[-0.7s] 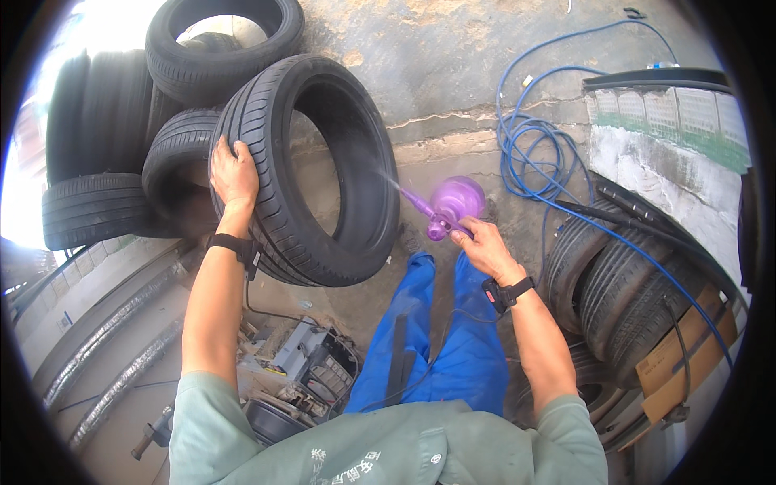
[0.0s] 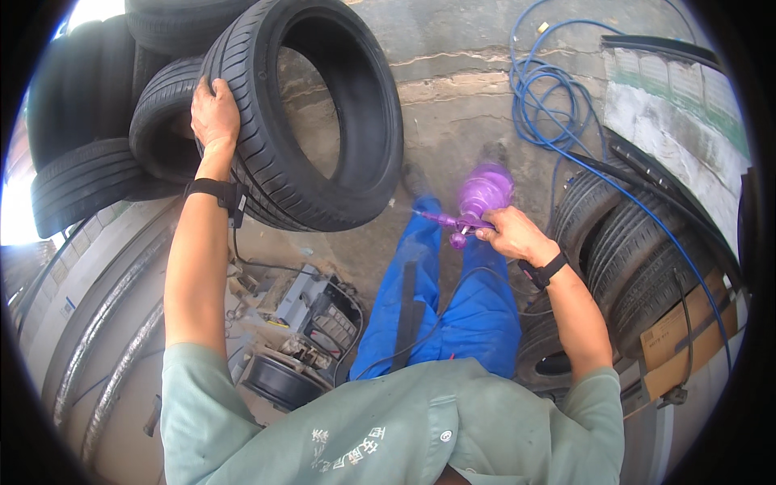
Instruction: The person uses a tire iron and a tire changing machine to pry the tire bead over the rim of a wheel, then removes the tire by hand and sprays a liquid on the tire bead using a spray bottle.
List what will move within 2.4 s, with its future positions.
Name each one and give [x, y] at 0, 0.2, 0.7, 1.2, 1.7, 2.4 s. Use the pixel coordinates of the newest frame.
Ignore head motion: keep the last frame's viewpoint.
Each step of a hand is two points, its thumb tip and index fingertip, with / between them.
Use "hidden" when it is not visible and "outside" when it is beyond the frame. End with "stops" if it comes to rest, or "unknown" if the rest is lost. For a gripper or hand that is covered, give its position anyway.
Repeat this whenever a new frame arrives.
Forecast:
purple spray bottle: [483, 200] [495, 190] [489, 146] [459, 125] [485, 182] [473, 78]
right hand: [481, 232]/[488, 226] [477, 211]/[488, 211] [471, 156]/[481, 161] [459, 151]/[465, 150] [475, 208]/[487, 205] [476, 76]/[487, 87]

